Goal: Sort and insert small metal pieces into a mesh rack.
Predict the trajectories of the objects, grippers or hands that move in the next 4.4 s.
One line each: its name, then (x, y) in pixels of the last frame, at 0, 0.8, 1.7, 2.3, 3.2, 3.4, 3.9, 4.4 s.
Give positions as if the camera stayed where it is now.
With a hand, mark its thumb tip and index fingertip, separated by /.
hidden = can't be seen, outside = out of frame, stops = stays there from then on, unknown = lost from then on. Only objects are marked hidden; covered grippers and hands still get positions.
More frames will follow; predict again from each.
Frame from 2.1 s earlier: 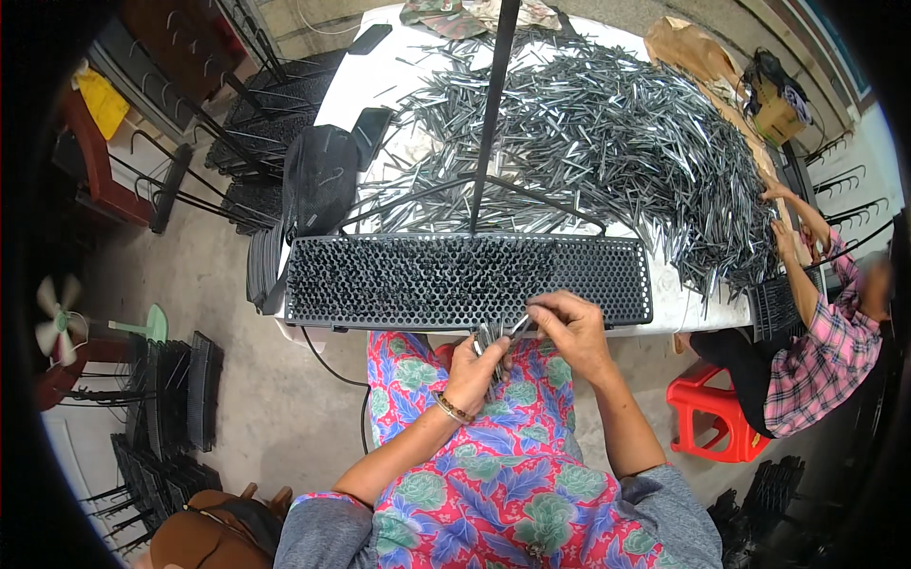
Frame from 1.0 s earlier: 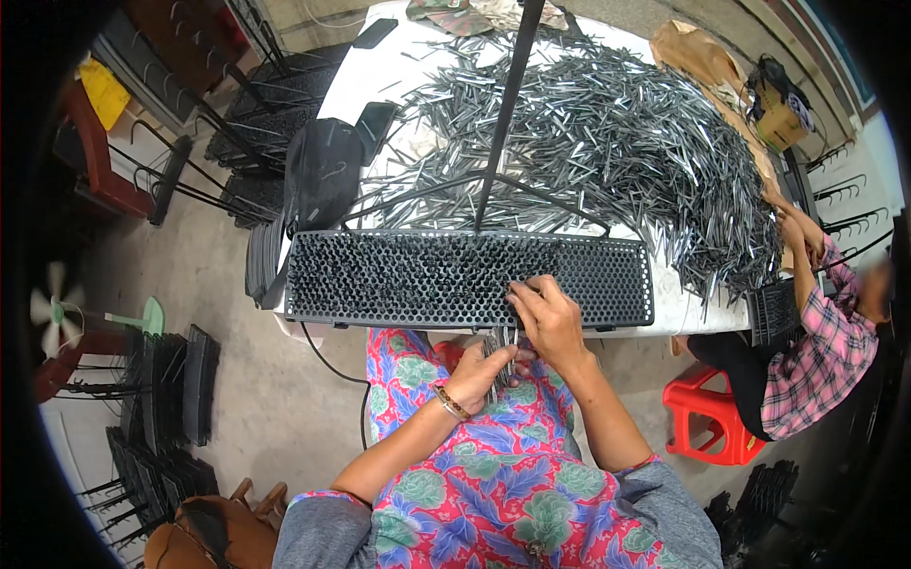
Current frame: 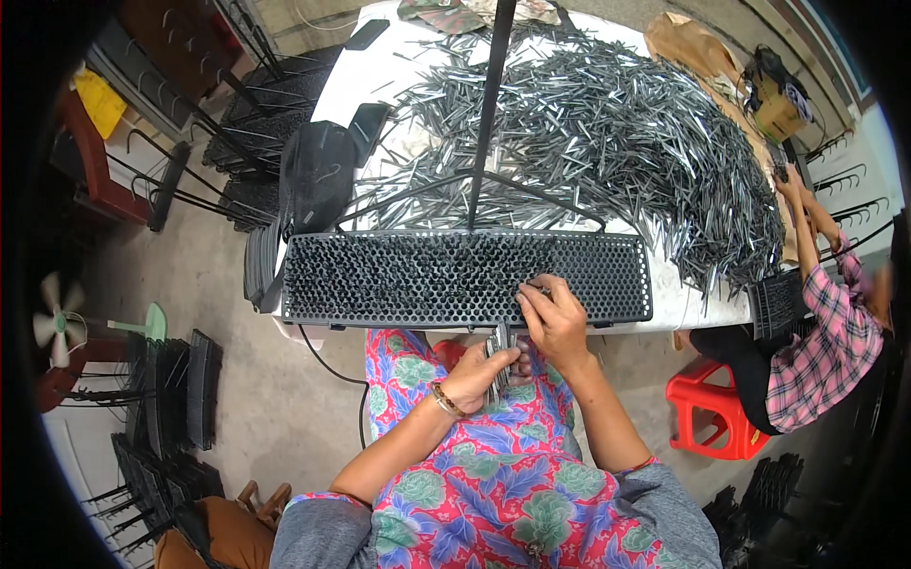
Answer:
right hand: (526, 297)/(528, 284) (527, 307)/(523, 306) (515, 306)/(516, 291) (515, 304)/(517, 292) (515, 307)/(514, 296) (516, 305)/(516, 294) (518, 308)/(519, 298) (508, 316)/(509, 300)

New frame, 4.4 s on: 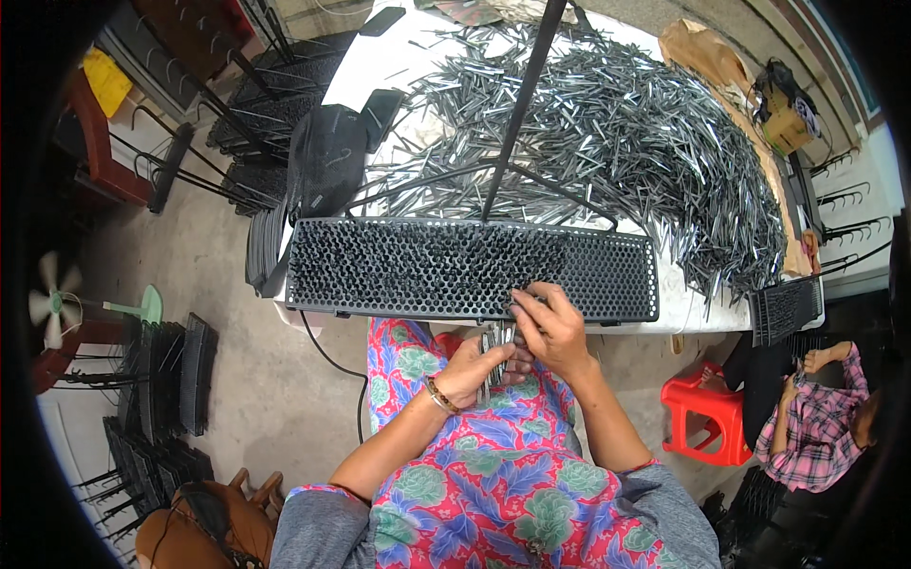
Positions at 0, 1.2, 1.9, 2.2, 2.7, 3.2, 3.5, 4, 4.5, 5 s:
thin metal piece: hidden hidden hidden hidden hidden (529, 327) (539, 297) (538, 299) hidden hidden
right hand: (518, 310)/(520, 294) (536, 299)/(539, 289) (537, 304)/(538, 292) (538, 313)/(534, 307) (519, 306)/(521, 293) (540, 309)/(537, 305) (549, 288)/(549, 280) (549, 293)/(546, 286) (537, 302)/(537, 293) (530, 309)/(533, 299)

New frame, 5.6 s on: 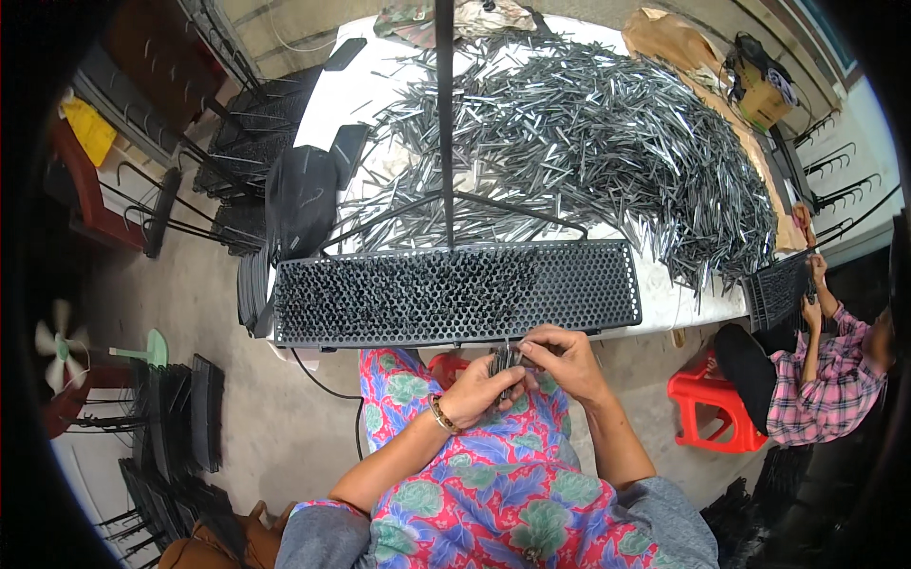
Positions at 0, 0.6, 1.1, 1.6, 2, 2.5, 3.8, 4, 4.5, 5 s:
bundle of thin metal pieces: (504, 368) (517, 366) (513, 366) (513, 366) (515, 366) (514, 356) (526, 322) stops
left hand: (521, 368)/(531, 369) (541, 362)/(545, 363) (526, 359)/(536, 358) (531, 359)/(539, 359) (529, 360)/(537, 357) (532, 356)/(542, 353) (535, 318)/(543, 325) (543, 326)/(548, 332) (539, 324)/(541, 332) (536, 321)/(539, 333)
right hand: (529, 346)/(524, 343) (541, 288)/(544, 277) (531, 330)/(528, 321) (547, 288)/(547, 280) (539, 290)/(541, 282) (532, 324)/(529, 317) (555, 287)/(548, 287) (556, 303)/(550, 302) (553, 308)/(546, 306) (578, 259)/(576, 249)

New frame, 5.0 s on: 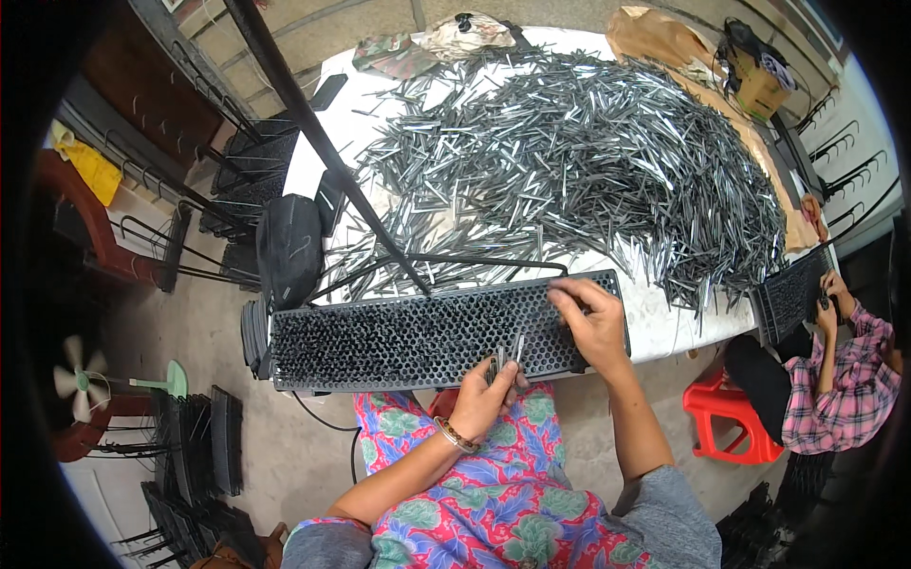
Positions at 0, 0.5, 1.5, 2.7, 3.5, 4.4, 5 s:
bundle of thin metal pieces: (505, 366) (505, 366) (513, 382) (516, 392) (515, 376) (514, 385) (514, 372)
left hand: (514, 363)/(519, 374) (514, 365)/(521, 375) (528, 378)/(538, 383) (533, 394)/(539, 401) (528, 376)/(541, 374) (527, 382)/(541, 381) (525, 370)/(539, 371)
right hand: (553, 300)/(552, 289) (522, 291)/(522, 279) (549, 278)/(547, 270) (532, 293)/(534, 283) (541, 315)/(537, 318) (523, 297)/(524, 285) (540, 328)/(535, 329)

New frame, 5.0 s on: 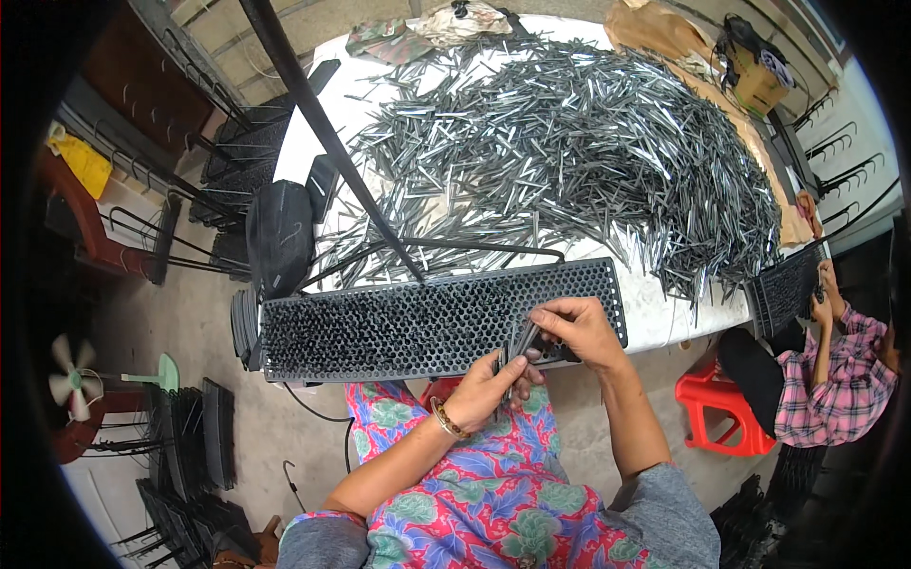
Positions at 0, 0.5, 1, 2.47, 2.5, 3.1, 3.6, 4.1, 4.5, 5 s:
bundle of thin metal pieces: (510, 361) (504, 361) (502, 357) (512, 374) (513, 374) (510, 370) (515, 366) (517, 379) (512, 367) (513, 360)
right hand: (537, 316)/(532, 318) (527, 322)/(524, 321) (544, 312)/(539, 303) (564, 266)/(567, 256) (563, 265)/(565, 254) (545, 275)/(550, 268) (536, 320)/(530, 313) (560, 269)/(562, 261) (540, 310)/(538, 299) (535, 338)/(529, 339)

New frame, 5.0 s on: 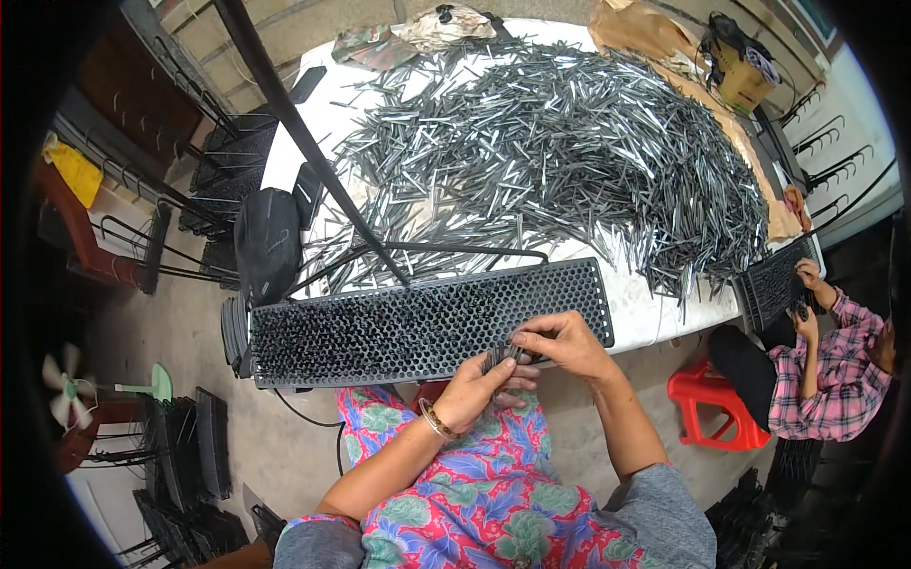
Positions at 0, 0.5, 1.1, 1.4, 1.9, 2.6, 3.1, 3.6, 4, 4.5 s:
bundle of thin metal pieces: (500, 361) (499, 358) (503, 378) (506, 391) (508, 389) (505, 384) (506, 379) (503, 388) stops
left hand: (510, 360)/(526, 360) (505, 354)/(522, 354) (517, 362)/(530, 364) (520, 375)/(531, 379) (521, 374)/(533, 375) (518, 373)/(529, 377) (519, 368)/(534, 370) (518, 370)/(532, 376) stops
right hand: (520, 339)/(514, 340) (521, 335)/(516, 337) (567, 269)/(565, 263) (542, 270)/(545, 262) (541, 268)/(544, 262) (538, 273)/(541, 261) (521, 345)/(517, 338) (565, 268)/(563, 260) (568, 262)/(567, 253) (560, 266)/(558, 257)

